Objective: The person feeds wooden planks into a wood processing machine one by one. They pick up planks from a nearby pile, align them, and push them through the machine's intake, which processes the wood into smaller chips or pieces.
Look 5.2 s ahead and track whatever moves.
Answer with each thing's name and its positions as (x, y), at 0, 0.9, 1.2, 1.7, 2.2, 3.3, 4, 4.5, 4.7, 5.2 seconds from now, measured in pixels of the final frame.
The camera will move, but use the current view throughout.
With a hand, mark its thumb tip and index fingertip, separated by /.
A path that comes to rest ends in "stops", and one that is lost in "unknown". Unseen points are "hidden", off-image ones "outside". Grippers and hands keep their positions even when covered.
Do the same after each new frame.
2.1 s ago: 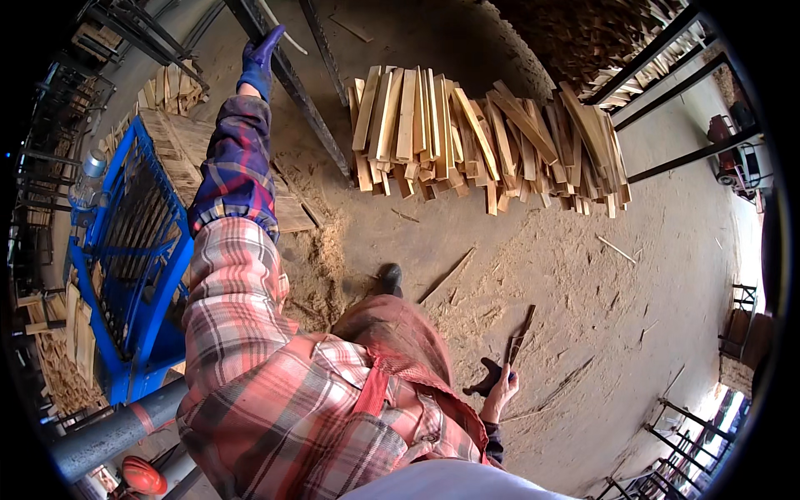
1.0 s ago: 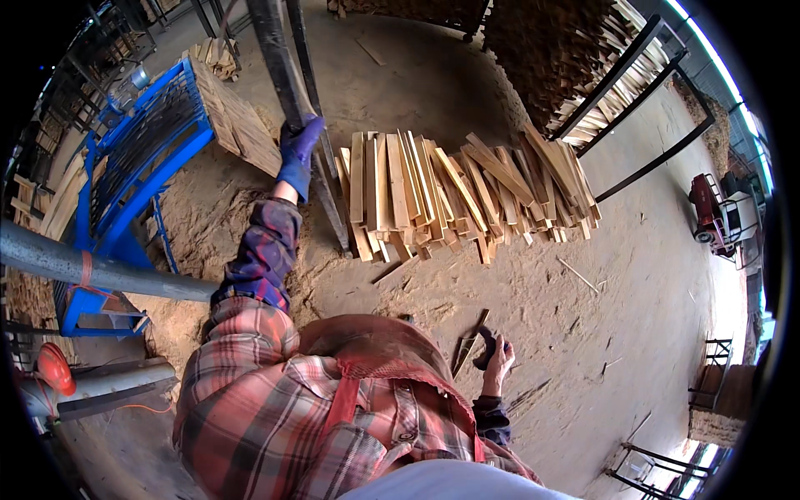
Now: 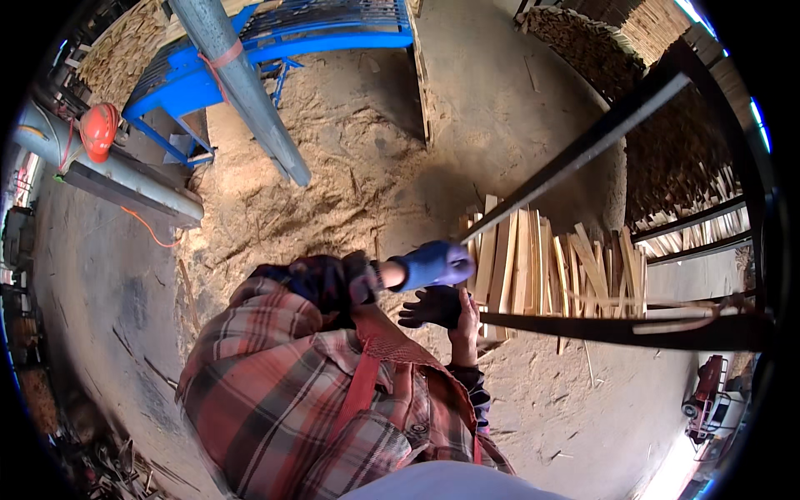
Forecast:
thin pale wooden slat: (530, 75) (530, 75) (530, 75) (530, 75) (530, 75) (505, 99) (529, 47) (546, 13) (540, 11) hidden
left hand: (469, 271)/(469, 264) (449, 107)/(449, 115) (487, 69)/(487, 77) (521, 48)/(518, 51) (531, 33)/(529, 34) (523, 64)/(524, 66) (522, 39)/(521, 41) (514, 20)/(513, 22) (509, 6)/(508, 7) outside
right hand: (465, 286)/(457, 286) (450, 103)/(451, 92) (486, 77)/(489, 77) (502, 57)/(496, 58) (534, 44)/(534, 48) (514, 93)/(524, 100) (532, 45)/(533, 49) (546, 15)/(550, 18) (532, 16)/(533, 19) outside

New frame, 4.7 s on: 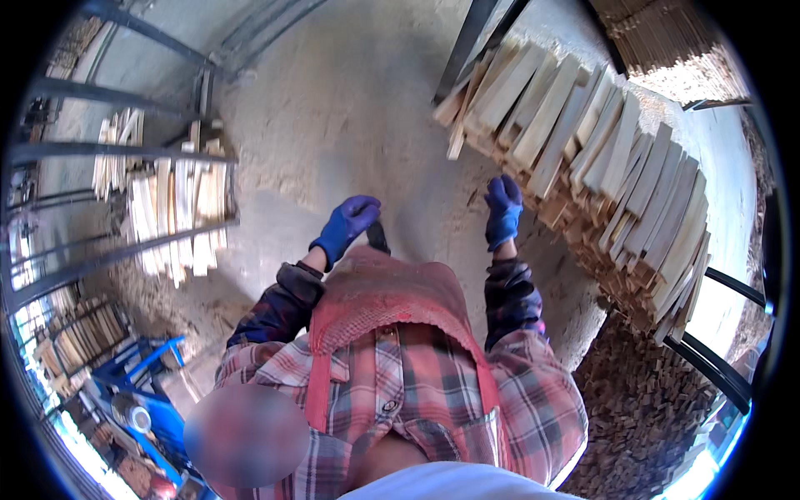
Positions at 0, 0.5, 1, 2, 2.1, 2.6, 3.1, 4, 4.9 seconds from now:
left hand: (377, 208)/(377, 202) outside outside (442, 64)/(461, 65) (357, 181)/(362, 180) (362, 369)/(360, 364) (302, 461)/(302, 458) (356, 495)/(358, 494) outside
right hand: (498, 177)/(502, 172) outside outside (267, 321)/(269, 308) (246, 322)/(249, 306) (251, 366)/(260, 357) (256, 400)/(257, 399) (316, 499)/(317, 498) (279, 497)/(279, 496)

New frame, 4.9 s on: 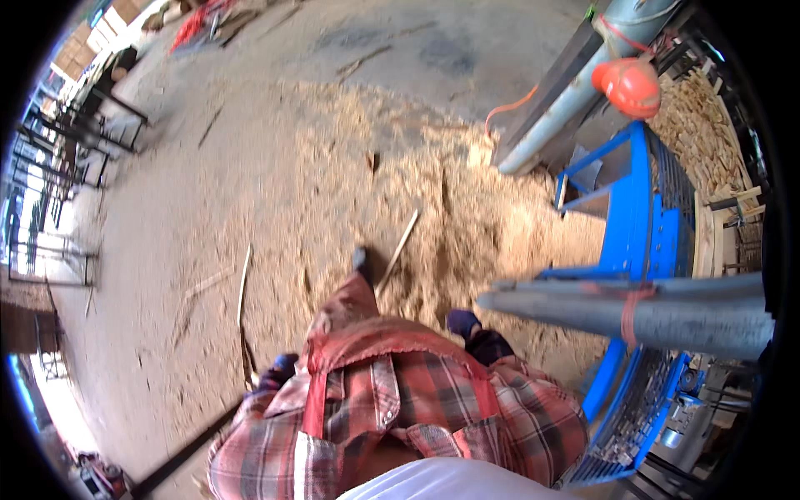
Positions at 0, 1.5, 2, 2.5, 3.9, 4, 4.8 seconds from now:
left hand: (312, 354)/(311, 350) outside (625, 48)/(624, 52) (663, 97)/(660, 98) (696, 202)/(691, 205) (696, 202)/(691, 205) (652, 190)/(649, 190)
right hand: (462, 327)/(462, 326) (555, 37)/(550, 37) (633, 66)/(630, 69) (679, 111)/(677, 117) (665, 105)/(661, 107) (665, 105)/(661, 107) (661, 97)/(658, 98)

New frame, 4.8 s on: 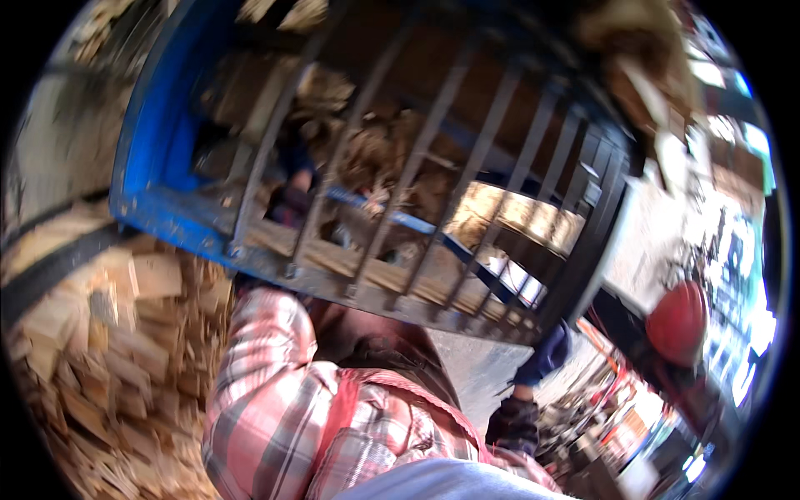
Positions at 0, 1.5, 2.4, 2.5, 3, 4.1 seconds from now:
pale wooden plank: hidden (546, 261) (614, 124) (620, 130) hidden hidden
pale wooden plank: hidden hidden (677, 121) (690, 186) (553, 232) (566, 105)
left hand: (329, 178)/(331, 180) (507, 235)/(494, 213) (598, 141)/(584, 114) (635, 177)/(623, 175) (507, 275)/(485, 235) (499, 122)/(476, 126)
right hand: (559, 333)/(563, 324) (485, 335)/(517, 303) (653, 150)/(644, 141) (642, 222)/(661, 215) (502, 294)/(521, 263) (598, 105)/(584, 96)

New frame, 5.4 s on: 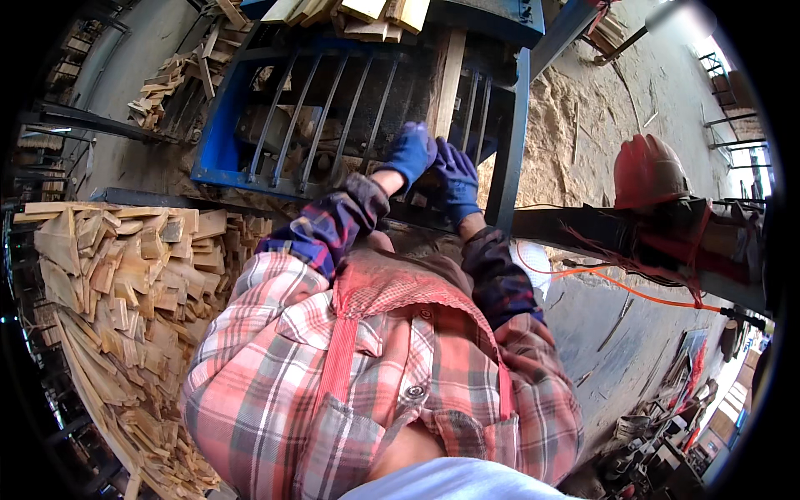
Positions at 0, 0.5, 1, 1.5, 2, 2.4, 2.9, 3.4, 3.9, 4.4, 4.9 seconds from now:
narrow bark-edged plank: (444, 85) (454, 58) hidden hidden hidden hidden hidden hidden hidden hidden hidden
yellowish wooden plank: (411, 14) outside (398, 122) (402, 80) (414, 53) hidden hidden hidden hidden hidden hidden
wide bark-edged plank: (364, 9) (364, 9) (364, 9) (364, 9) outside (405, 113) (388, 149) (389, 125) (408, 86) hidden hidden
wide tapered wooden plank: hidden hidden hidden hidden hidden hidden hidden (388, 14) (388, 14) (430, 56) (439, 119)
left hand: (434, 137)/(426, 130) (437, 58)/(434, 32) (386, 166)/(376, 153) (390, 120)/(379, 118) (400, 15)/outside (383, 174)/(392, 173) (353, 206)/(348, 187) (365, 161)/(359, 151) (370, 44)/(383, 57) (405, 105)/(401, 116) (424, 141)/(418, 136)
right hand: (421, 186)/(432, 150) (455, 92)/(458, 81) (396, 152)/(397, 141) (383, 171)/(395, 131) (413, 86)/(419, 76) (409, 137)/(408, 126) (380, 187)/(393, 161) (360, 224)/(375, 174) (395, 149)/(406, 109) (443, 89)/(438, 77) (420, 188)/(443, 153)

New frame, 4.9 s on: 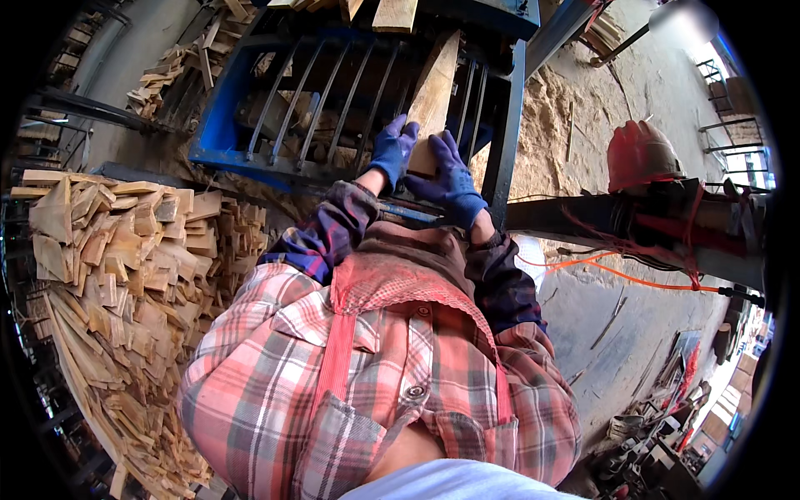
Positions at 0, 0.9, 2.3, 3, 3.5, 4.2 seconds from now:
wide tapered wooden plank: (432, 102) (454, 37) hidden hidden hidden hidden
light wooden plank: (395, 15) (422, 23) (407, 30) hidden hidden hidden
reddish bark-edged plank: (352, 7) (352, 7) (379, 1) (383, 94) (406, 60) hidden
brown rough wooden plank: hidden hidden outside outside outside (410, 58)
left hand: (418, 124)/(412, 121) (414, 65)/(420, 66) (372, 31)/(371, 34) (367, 127)/(367, 121) (386, 43)/(374, 19) (398, 125)/(396, 119)
right hand: (414, 166)/(436, 134) (451, 69)/(442, 64) (408, 58)/(408, 54) (362, 168)/(376, 128) (395, 122)/(405, 91) (408, 99)/(411, 91)

